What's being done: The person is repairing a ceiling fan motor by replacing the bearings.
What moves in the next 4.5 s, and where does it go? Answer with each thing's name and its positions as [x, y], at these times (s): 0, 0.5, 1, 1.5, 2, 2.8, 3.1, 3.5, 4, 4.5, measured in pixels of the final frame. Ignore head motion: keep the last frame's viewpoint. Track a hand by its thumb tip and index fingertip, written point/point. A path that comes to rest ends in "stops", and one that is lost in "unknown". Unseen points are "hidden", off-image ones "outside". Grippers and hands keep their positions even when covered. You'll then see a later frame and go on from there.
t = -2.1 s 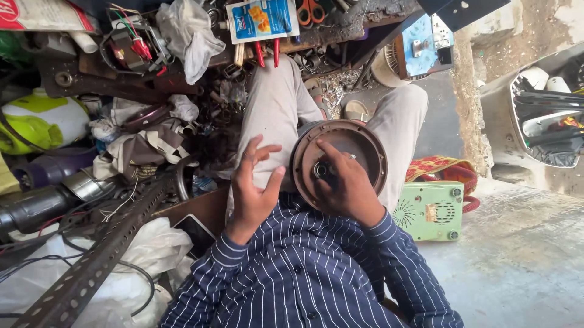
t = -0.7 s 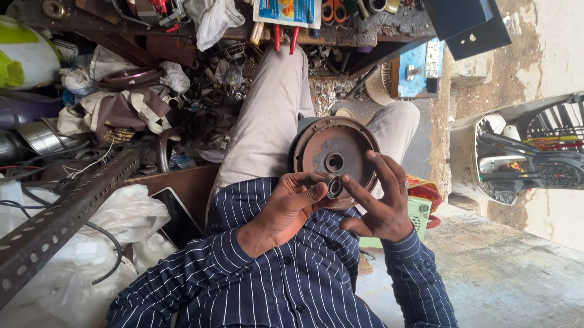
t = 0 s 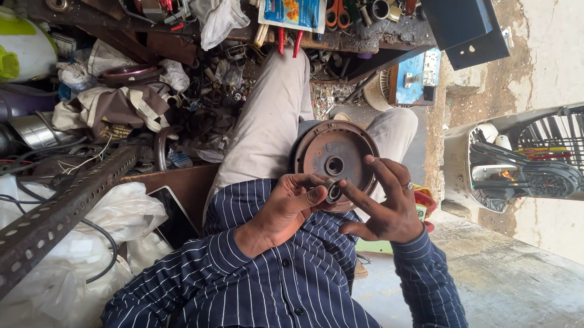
right hand: [336, 232]/[342, 182] [383, 234]/[347, 184] [405, 216]/[349, 181] [437, 205]/[358, 187] [408, 235]/[353, 176] [374, 236]/[351, 178] [371, 231]/[340, 177] [420, 219]/[351, 174] [388, 224]/[342, 170] [380, 229]/[344, 174]

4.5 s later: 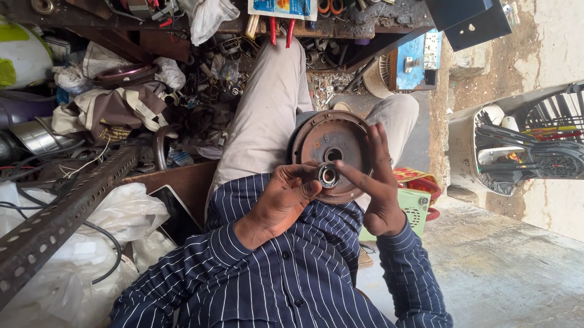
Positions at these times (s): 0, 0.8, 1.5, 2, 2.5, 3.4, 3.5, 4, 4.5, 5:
small metal ball bearing: [328, 175] [330, 176] [329, 170] [329, 172] [328, 168] [322, 172] [321, 171] [317, 168] stops
left hand: [316, 186]/[322, 175] [319, 190]/[323, 179] [327, 186]/[330, 164] [324, 184]/[329, 174] [319, 180]/[326, 169] [314, 182]/[318, 175] [313, 180]/[317, 174] [311, 180]/[313, 175] [310, 179]/[312, 176] [310, 177]/[311, 172]
right hand: [378, 217]/[340, 163] [404, 211]/[339, 157] [413, 187]/[336, 171] [376, 216]/[335, 160] [368, 216]/[345, 162] [343, 222]/[332, 167] [340, 233]/[331, 176] [335, 232]/[326, 176] stops

